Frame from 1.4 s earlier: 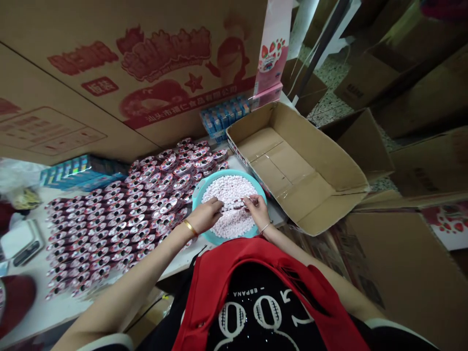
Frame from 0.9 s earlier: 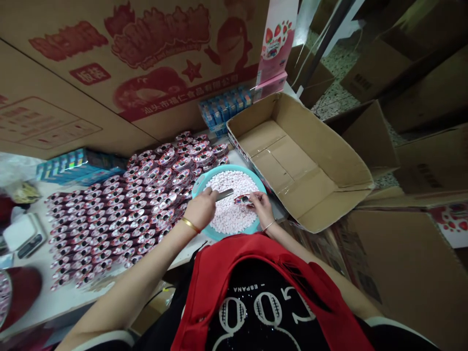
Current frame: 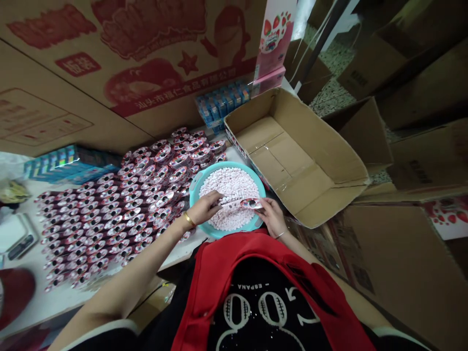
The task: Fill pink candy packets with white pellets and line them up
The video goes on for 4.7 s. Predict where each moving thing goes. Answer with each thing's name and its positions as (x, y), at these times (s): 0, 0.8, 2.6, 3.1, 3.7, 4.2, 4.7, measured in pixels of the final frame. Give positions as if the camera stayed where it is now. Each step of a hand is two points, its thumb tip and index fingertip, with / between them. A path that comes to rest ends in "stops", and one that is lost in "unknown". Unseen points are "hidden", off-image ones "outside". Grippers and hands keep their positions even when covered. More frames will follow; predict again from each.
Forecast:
small metal scoop: (230, 202) (222, 195) hidden hidden hidden hidden hidden
shallow cardboard tray: (294, 156) (294, 156) hidden (379, 100) hidden hidden hidden

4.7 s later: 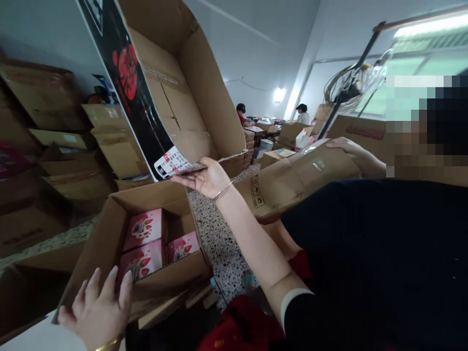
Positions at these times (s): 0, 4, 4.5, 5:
shallow cardboard tray: (168, 93) hidden outside outside

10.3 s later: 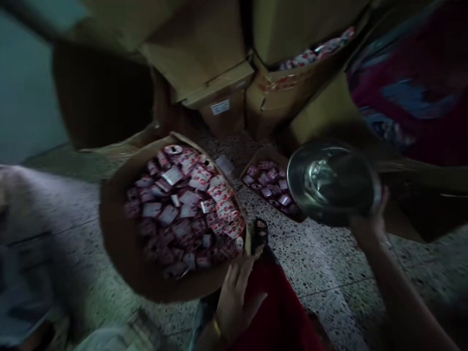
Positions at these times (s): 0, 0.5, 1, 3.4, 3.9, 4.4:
red metal bowl: (333, 182) (113, 290) (111, 196) (272, 166) (289, 151) (130, 178)
bunch of pink candy packets: hidden hidden hidden (271, 162) (285, 181) (285, 181)
right hand: (344, 206)/(371, 190) (170, 285)/(178, 275) (221, 202)/(229, 200) (335, 289)/(321, 282) unknown

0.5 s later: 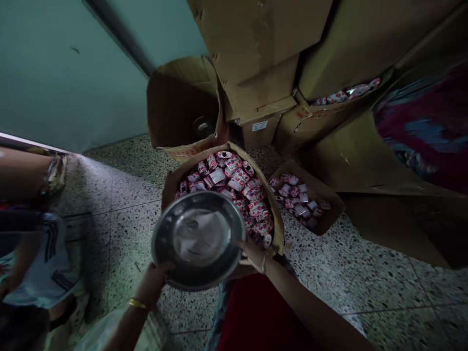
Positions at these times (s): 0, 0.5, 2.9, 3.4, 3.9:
red metal bowl: (198, 240) (185, 179) (309, 173) (322, 164) (228, 165)
bunch of pink candy packets: hidden hidden (305, 170) (313, 190) (313, 190)
right hand: (238, 243)/(237, 241) (261, 197)/(265, 198) (364, 278)/(350, 275) unknown

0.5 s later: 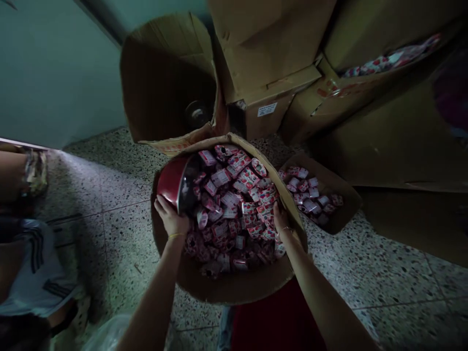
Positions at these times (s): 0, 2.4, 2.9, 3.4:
red metal bowl: (178, 184) (340, 171) (351, 157) (240, 170)
bunch of pink candy packets: hidden (329, 167) (333, 189) (333, 189)
left hand: (183, 213)/(160, 196) (322, 166)/(322, 147) (337, 164)/(350, 151) (228, 218)/(201, 190)
right hand: (276, 203)/(278, 201) (425, 315)/(397, 304) unknown

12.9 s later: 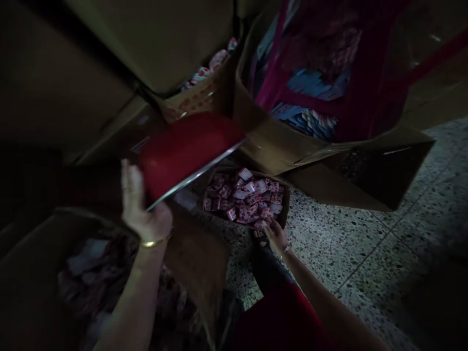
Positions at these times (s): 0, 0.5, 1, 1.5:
red metal bowl: (189, 156) outside (68, 276) (115, 272)
left hand: (156, 188)/(135, 162) outside (64, 304)/(54, 276) (105, 286)/(103, 264)
right hand: (265, 220)/(267, 214) (139, 298)/(173, 265) (136, 258)/(148, 249) (128, 288)/(138, 271)

